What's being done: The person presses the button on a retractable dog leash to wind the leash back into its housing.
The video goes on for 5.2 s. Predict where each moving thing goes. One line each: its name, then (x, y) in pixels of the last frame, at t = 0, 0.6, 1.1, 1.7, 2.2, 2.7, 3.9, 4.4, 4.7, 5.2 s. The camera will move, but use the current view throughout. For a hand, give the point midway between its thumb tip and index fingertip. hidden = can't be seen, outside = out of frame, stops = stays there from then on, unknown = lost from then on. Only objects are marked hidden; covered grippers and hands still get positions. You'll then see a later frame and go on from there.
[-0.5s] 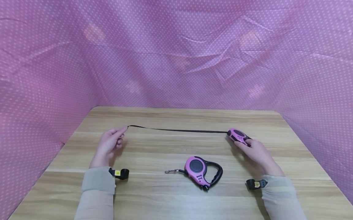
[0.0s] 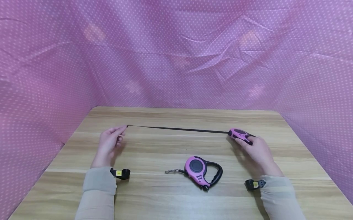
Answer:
pink and black retractable dog leash: (240, 134) (242, 130) (242, 130) (241, 131) (239, 131) (238, 132) (236, 132) stops
left hand: (124, 127) (121, 125) (121, 125) (124, 126) (126, 126) (128, 126) (129, 127) (130, 127) (131, 127) (133, 128)

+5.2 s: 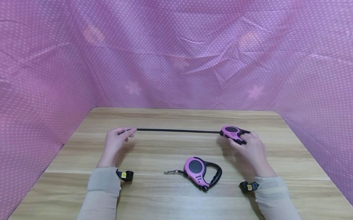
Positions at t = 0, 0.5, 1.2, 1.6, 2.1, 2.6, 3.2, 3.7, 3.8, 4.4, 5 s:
pink and black retractable dog leash: (233, 133) (232, 133) (231, 133) (230, 133) (228, 133) (228, 133) (226, 134) (225, 134) (225, 134) (224, 134) (222, 134)
left hand: (132, 129) (132, 129) (135, 129) (135, 129) (136, 130) (138, 131) (140, 132) (143, 133) (143, 133) (145, 134) (147, 134)
right hand: (232, 142) (231, 142) (229, 143) (229, 143) (228, 142) (228, 142) (226, 142) (225, 142) stops

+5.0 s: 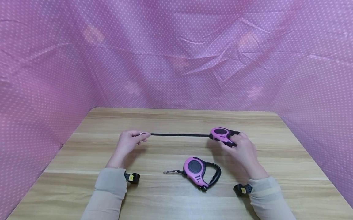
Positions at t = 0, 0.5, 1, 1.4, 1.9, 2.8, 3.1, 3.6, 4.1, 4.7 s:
pink and black retractable dog leash: (221, 134) (220, 135) (218, 136) (217, 136) (215, 137) (213, 138) (212, 138) (210, 138) stops
left hand: (147, 135) (148, 135) (149, 136) (151, 137) (153, 138) (157, 139) (157, 140) (158, 139) (159, 140) (161, 142)
right hand: (222, 143) (221, 143) (219, 145) (218, 146) (217, 146) (215, 148) (215, 148) (213, 149) stops

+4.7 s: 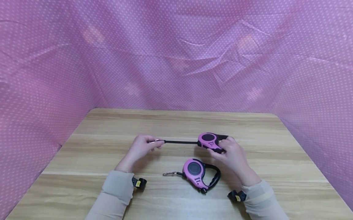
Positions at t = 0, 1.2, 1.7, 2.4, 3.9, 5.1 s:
pink and black retractable dog leash: (209, 141) (207, 141) (206, 141) (205, 143) (203, 144) (201, 144)
left hand: (161, 143) (164, 144) (165, 145) (166, 146) (170, 148) (172, 150)
right hand: (213, 152) (210, 152) (209, 153) (208, 153) (206, 155) (205, 156)

